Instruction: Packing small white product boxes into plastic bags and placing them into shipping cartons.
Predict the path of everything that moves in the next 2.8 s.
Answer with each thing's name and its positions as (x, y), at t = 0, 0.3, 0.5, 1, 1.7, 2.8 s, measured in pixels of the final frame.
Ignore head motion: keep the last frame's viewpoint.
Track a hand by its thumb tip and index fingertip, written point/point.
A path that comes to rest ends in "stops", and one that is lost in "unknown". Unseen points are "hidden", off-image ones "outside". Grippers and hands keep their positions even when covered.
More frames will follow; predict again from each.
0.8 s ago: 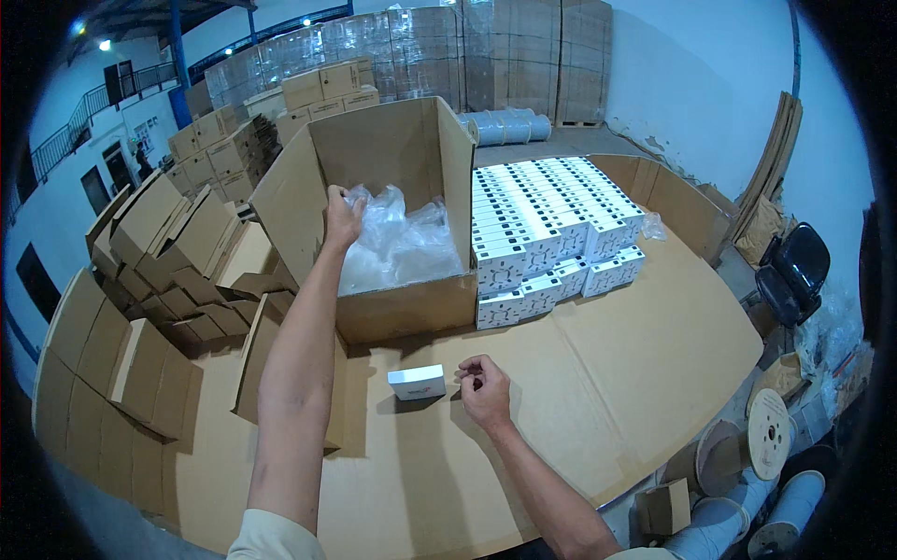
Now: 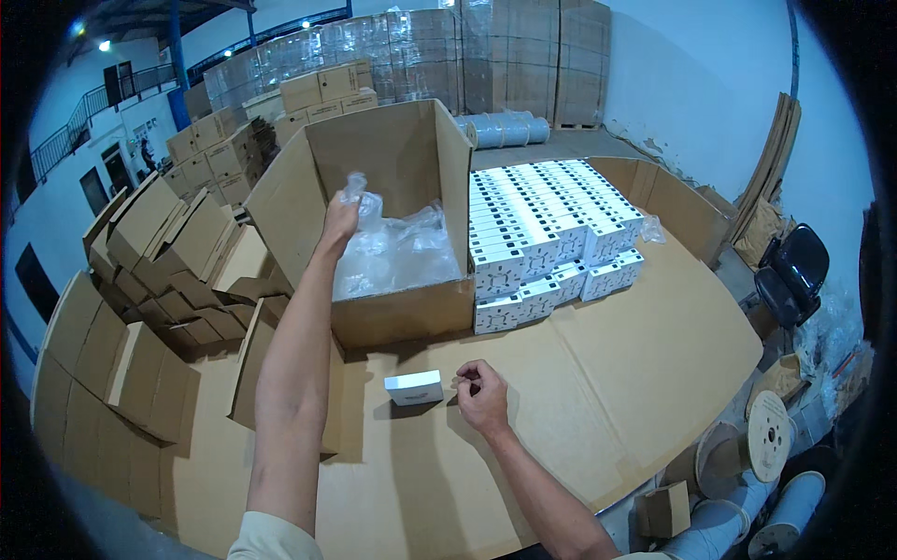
clear plastic bag: (362, 204) (366, 182) (379, 230) (434, 418) (422, 435) (420, 429)
left hand: (363, 192)/(359, 195) (365, 181)/(361, 177) (378, 239)/(378, 234) (432, 420)/(423, 406) (380, 402)/(386, 406) (381, 401)/(382, 408)
right hand: (466, 380)/(464, 373) (473, 379)/(471, 373) (479, 378)/(475, 373) (458, 420)/(453, 405) (444, 445)/(453, 443) (447, 412)/(446, 417)

